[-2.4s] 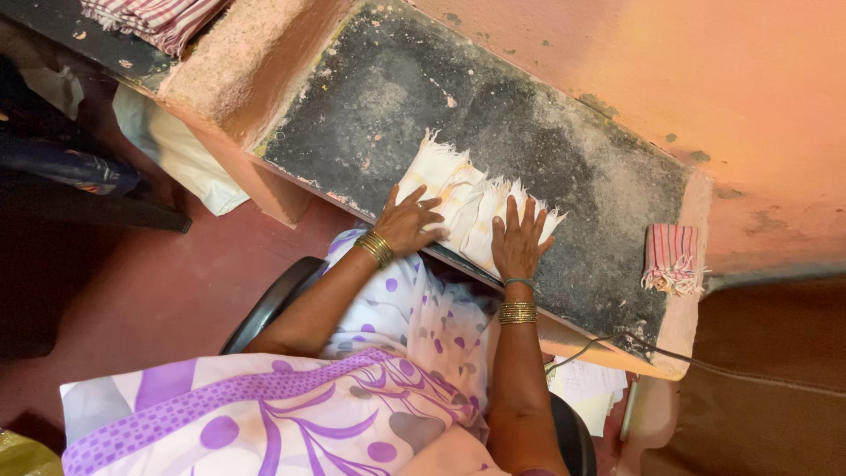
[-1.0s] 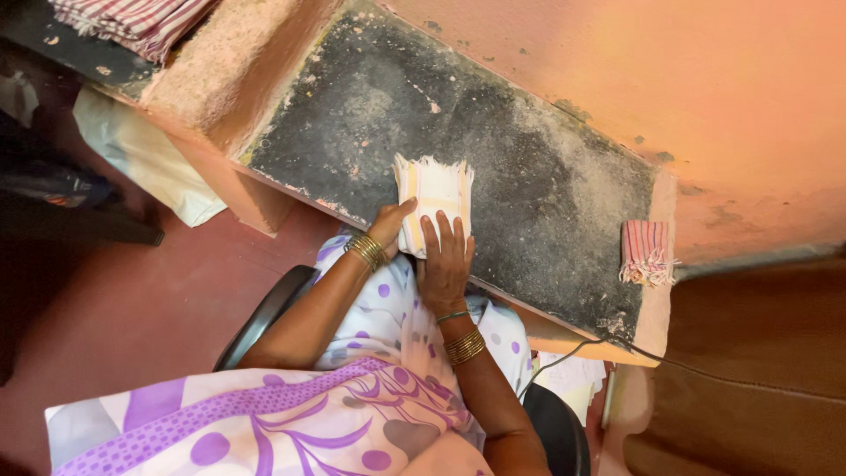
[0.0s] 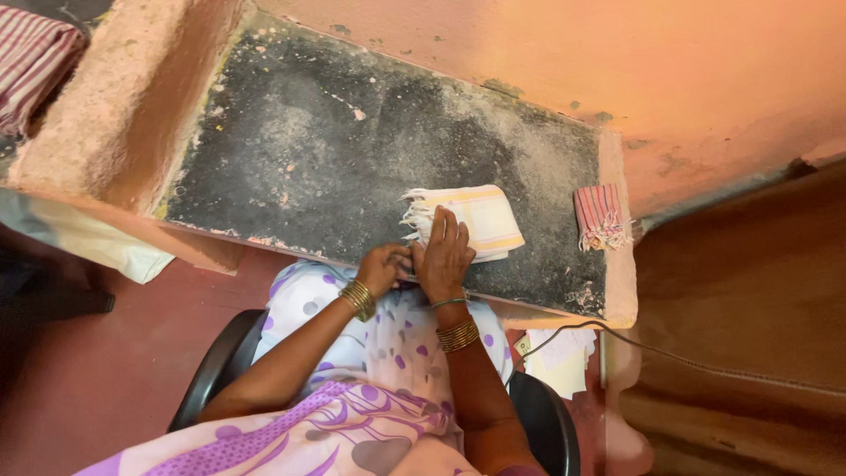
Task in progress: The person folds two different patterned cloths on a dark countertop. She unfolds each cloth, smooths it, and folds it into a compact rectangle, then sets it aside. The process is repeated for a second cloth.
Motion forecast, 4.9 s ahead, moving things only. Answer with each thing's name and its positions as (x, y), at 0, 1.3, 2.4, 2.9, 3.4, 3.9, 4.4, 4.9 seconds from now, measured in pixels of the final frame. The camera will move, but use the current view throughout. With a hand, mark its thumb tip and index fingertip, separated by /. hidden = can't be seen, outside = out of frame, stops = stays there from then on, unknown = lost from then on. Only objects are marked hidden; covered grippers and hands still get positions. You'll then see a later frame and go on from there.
white fringed cloth with yellow stripes: (465, 222) (558, 134) (559, 144) (559, 144) (559, 136) (566, 140) stops
pink checked fringed cloth: (599, 216) (599, 216) (612, 182) (609, 148) (610, 146) (615, 150) (612, 163) (598, 214)
left hand: (397, 262)/(407, 254) (404, 227)/(401, 220) stops
right hand: (415, 244)/(439, 210) (528, 166)/(541, 131) (592, 194)/(621, 179) (607, 155)/(625, 148) (537, 137)/(549, 125) (602, 187)/(606, 157) (609, 195)/(611, 179) (595, 241)/(598, 228)

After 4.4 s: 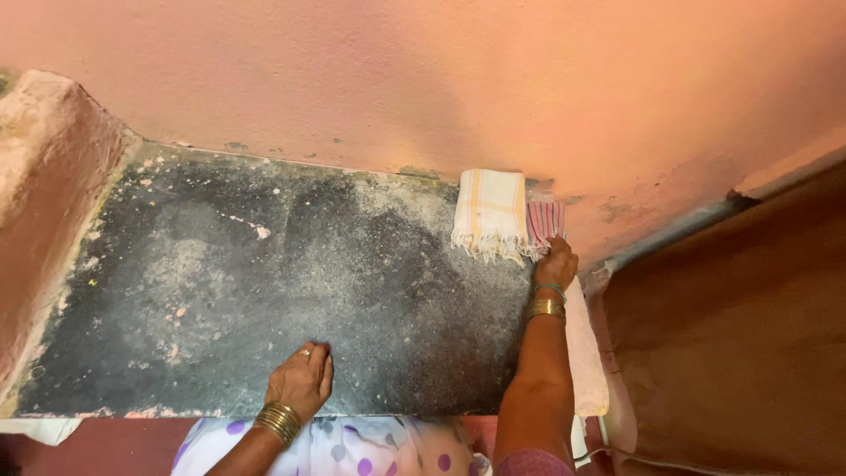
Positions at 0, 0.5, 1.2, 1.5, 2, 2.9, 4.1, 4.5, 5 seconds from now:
pink checked fringed cloth: (546, 225) (543, 283) (358, 327) (344, 333) (322, 339) (349, 336) (327, 363) (349, 383) (354, 354)
left hand: (329, 359)/(326, 349) (332, 355)/(326, 352) (318, 340)/(310, 320) (306, 331)/(313, 319) (291, 332)/(301, 322) (254, 321)/(261, 316) (260, 361)/(243, 326) (294, 378)/(281, 352) (163, 360)/(145, 350)
right hand: (553, 256)/(550, 239) (547, 311)/(547, 297) (412, 342)/(410, 321) (363, 349)/(373, 337) (353, 356)/(363, 335) (445, 334)/(452, 324) (392, 332)/(396, 325) (424, 347)/(417, 349) (559, 316)/(563, 309)

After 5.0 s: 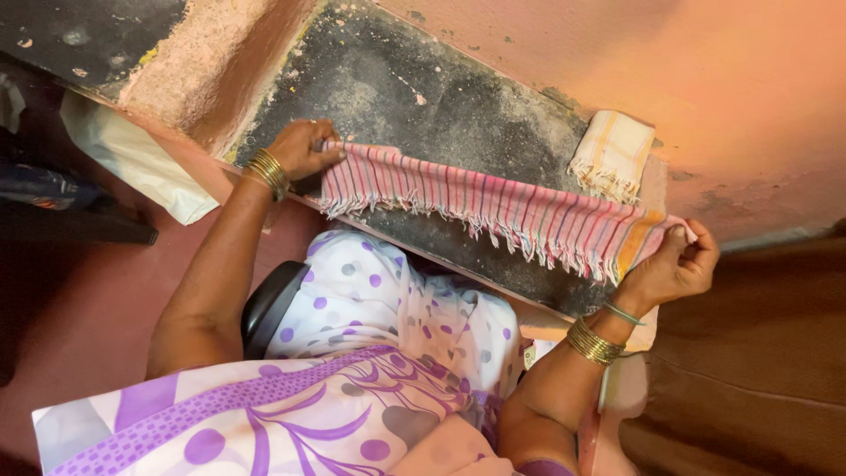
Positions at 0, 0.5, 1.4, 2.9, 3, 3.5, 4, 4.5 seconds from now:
pink checked fringed cloth: (489, 206) (441, 192) (423, 186) (490, 164) (496, 163) (481, 160) (477, 149) (450, 203)
left hand: (343, 156)/(331, 145) (366, 117)/(368, 86) (393, 183)/(393, 183) (389, 105)/(388, 103) (375, 82)/(371, 81) outside outside outside
right hand: (680, 229)/(688, 223) (613, 245)/(631, 237) (482, 212)/(483, 215) (617, 212)/(624, 195) (638, 206)/(646, 195) (705, 246)/(722, 222) outside (721, 191)/(735, 170)

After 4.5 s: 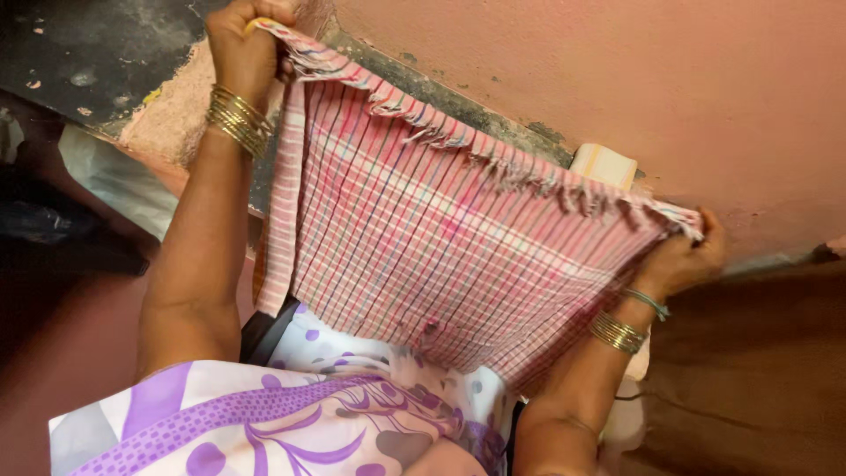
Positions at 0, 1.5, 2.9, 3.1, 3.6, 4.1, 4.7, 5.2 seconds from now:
white fringed cloth with yellow stripes: (604, 168) (603, 184) (637, 235) stops
pink checked fringed cloth: (443, 238) (404, 219) (412, 207) (411, 209) (413, 209) (424, 224) (431, 228) (427, 216)
left hand: (269, 33)/(284, 29) (431, 259)/(431, 226) (443, 251)/(444, 221) (441, 252)/(442, 222) (442, 251)/(442, 220) (420, 238)/(420, 217) (257, 194)/(254, 190) (415, 190)/(414, 172)
right hand: (692, 229)/(703, 211) (533, 199)/(546, 185) (458, 229)/(468, 210) (505, 216)/(516, 197) (536, 247)/(551, 240) (562, 258)/(563, 264) (515, 253)/(530, 242) (526, 233)/(542, 225)

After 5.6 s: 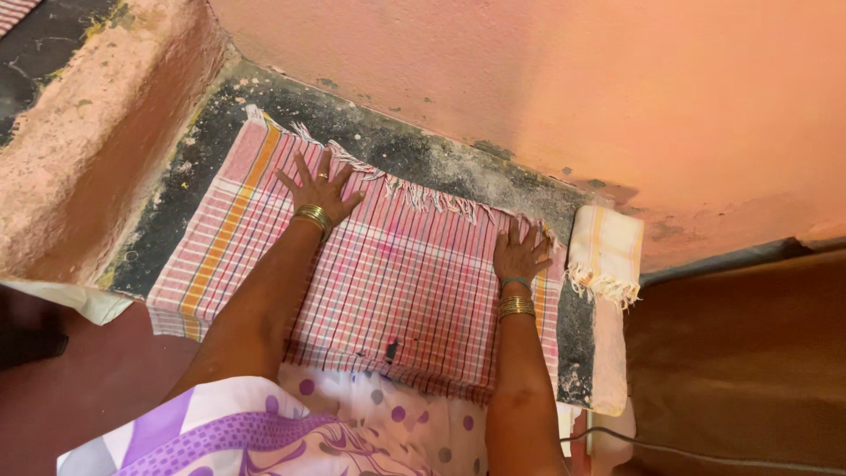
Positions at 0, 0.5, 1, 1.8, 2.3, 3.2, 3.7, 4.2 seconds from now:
left hand: (362, 194)/(349, 166) (343, 164)/(327, 135) (336, 158)/(322, 167) (338, 164)/(327, 163) (324, 162)/(321, 157) (236, 227)/(220, 196) (319, 296)/(320, 261) (187, 318)/(163, 298)
right hand: (502, 233)/(515, 220) (518, 213)/(542, 199) (394, 247)/(386, 226) (438, 218)/(456, 195) (482, 236)/(497, 217) (523, 303)/(547, 292) (414, 318)/(436, 290) (583, 409)/(590, 407)

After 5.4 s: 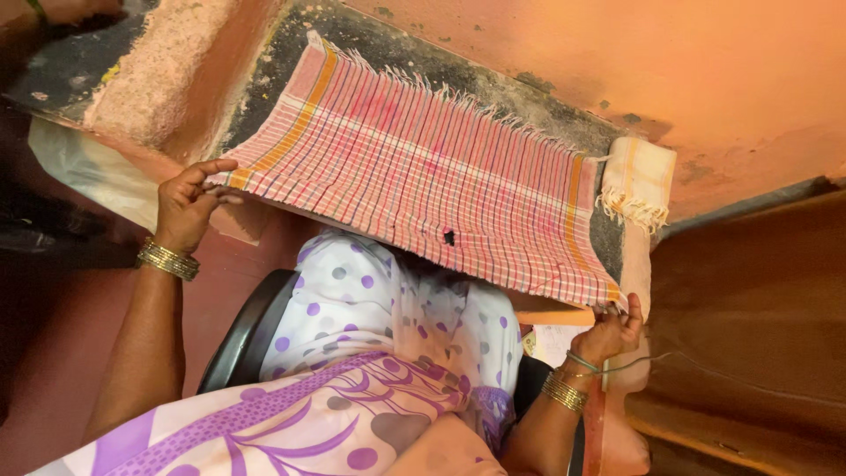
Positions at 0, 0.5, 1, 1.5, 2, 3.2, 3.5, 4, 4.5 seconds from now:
pink checked fringed cloth: (423, 182) (412, 197) (420, 184) (415, 176) (406, 174) (411, 173) (413, 173) (406, 218) (409, 215)
left hand: (215, 190)/(228, 166) (175, 170)/(176, 166) (246, 81)/(235, 91) (276, 60)/(262, 36) (375, 153)/(371, 125) (244, 169)/(245, 154) (241, 163)/(243, 154) (206, 167)/(203, 163) (251, 120)/(246, 120)
right hand: (611, 307)/(631, 295) (634, 316)/(636, 312) (617, 211)/(614, 214) (585, 184)/(598, 184) (476, 178)/(494, 160) (557, 272)/(558, 251) (561, 267)/(561, 255) (602, 297)/(601, 293) (581, 241)/(582, 242)

